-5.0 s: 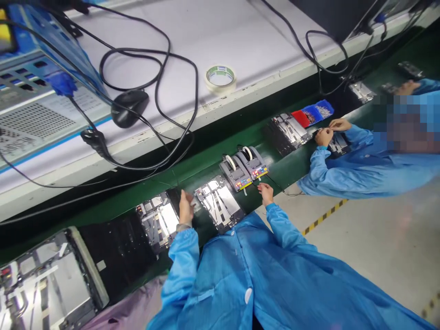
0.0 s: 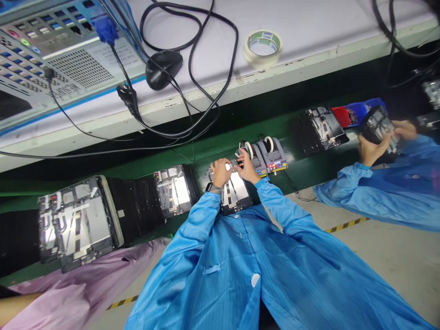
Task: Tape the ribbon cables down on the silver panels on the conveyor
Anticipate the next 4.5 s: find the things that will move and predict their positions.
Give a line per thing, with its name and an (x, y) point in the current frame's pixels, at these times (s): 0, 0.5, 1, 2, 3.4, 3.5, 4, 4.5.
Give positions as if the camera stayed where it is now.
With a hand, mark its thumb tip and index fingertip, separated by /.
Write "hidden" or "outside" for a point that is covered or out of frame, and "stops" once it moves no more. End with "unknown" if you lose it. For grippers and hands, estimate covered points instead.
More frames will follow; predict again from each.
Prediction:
short white tape strip: (239, 146) (231, 150) (229, 149) (229, 148) (212, 161) (211, 161) (202, 164) (206, 163)
left hand: (232, 168)/(231, 165) (233, 168)/(228, 162) (233, 168)/(228, 162) (233, 169)/(228, 162) (211, 182)/(208, 176) (212, 182)/(208, 176) (213, 178)/(210, 175) (214, 177)/(210, 175)
right hand: (235, 166)/(240, 149) (239, 168)/(232, 154) (240, 167)/(229, 152) (233, 169)/(230, 151) (221, 177)/(214, 163) (221, 176)/(212, 163) (218, 174)/(205, 166) (218, 174)/(208, 166)

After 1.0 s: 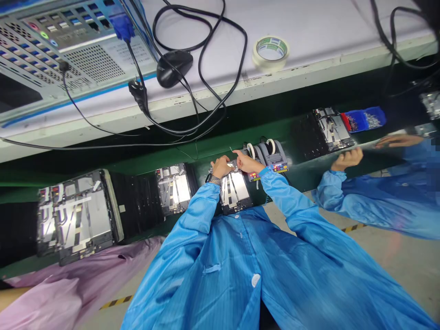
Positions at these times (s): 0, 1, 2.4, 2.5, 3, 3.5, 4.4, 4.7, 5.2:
short white tape strip: (231, 149) (231, 149) (214, 160) (213, 160) (204, 163) (208, 163) (216, 180) stops
left hand: (235, 169)/(230, 162) (235, 169)/(230, 162) (212, 181)/(209, 175) (213, 181)/(210, 175) (214, 177)/(211, 174) (215, 176)/(211, 174) (215, 177)/(212, 171) stops
right hand: (241, 167)/(232, 152) (235, 169)/(232, 151) (223, 177)/(216, 163) (222, 175)/(214, 163) (219, 173)/(207, 165) (220, 174)/(210, 165) (220, 182)/(217, 177) (221, 181)/(217, 177) (222, 178)/(217, 176)

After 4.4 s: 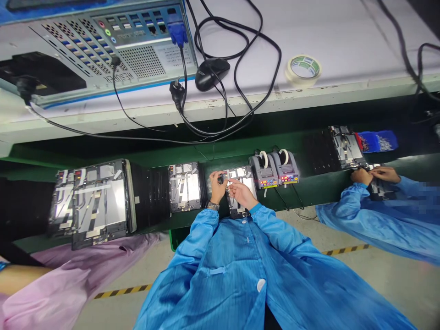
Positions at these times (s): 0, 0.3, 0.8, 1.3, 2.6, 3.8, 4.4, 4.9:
long white tape strip: (265, 192) (265, 192) (265, 192) (265, 192) (265, 192) (254, 191) (230, 183) (230, 183)
left hand: (226, 180)/(225, 174) (226, 180)/(226, 174) (227, 179)/(227, 175) (227, 179)/(228, 175) (228, 177)/(228, 174) (220, 187)/(220, 185) (224, 184)/(224, 183) (226, 184)/(224, 183)
right hand: (233, 185)/(230, 180) (233, 185)/(229, 180) (235, 181)/(230, 179) (235, 182)/(230, 182) (240, 183)/(235, 179) (256, 192)/(256, 193) (234, 184)/(233, 185) (234, 184)/(234, 185)

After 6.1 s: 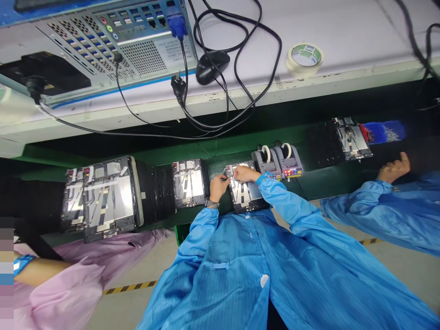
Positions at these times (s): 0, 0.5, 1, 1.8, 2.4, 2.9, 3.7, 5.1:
left hand: (230, 179)/(228, 179) (231, 180)/(229, 177) (231, 179)/(228, 177) (251, 200)/(251, 187) (250, 200)/(250, 186) (250, 200)/(250, 187) (249, 199)/(248, 184) (238, 188)/(231, 176)
right hand: (237, 179)/(236, 180) (240, 179)/(239, 180) (244, 179)/(244, 180) (245, 178)/(245, 179) (246, 177)/(246, 178) (248, 176)/(247, 174) (245, 175)/(255, 173) (254, 187)/(256, 181)

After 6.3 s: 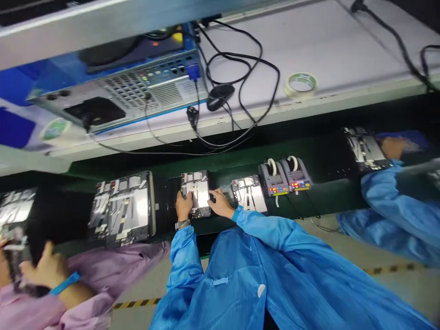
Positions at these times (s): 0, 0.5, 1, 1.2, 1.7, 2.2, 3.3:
long white tape strip: (277, 201) (278, 201) (280, 200) (279, 201) (241, 190) stops
left hand: (190, 192)/(182, 191) (227, 209)/(229, 197) (205, 237)/(210, 224) (224, 201)/(228, 192) (231, 197)/(232, 195) (234, 193)/(234, 192) (237, 193)/(234, 192)
right hand: (210, 201)/(209, 196) (282, 197)/(283, 197) (280, 199)/(281, 202) (280, 201)/(281, 204) (243, 195)/(244, 195) (244, 193)/(244, 192) (244, 192)/(244, 191)

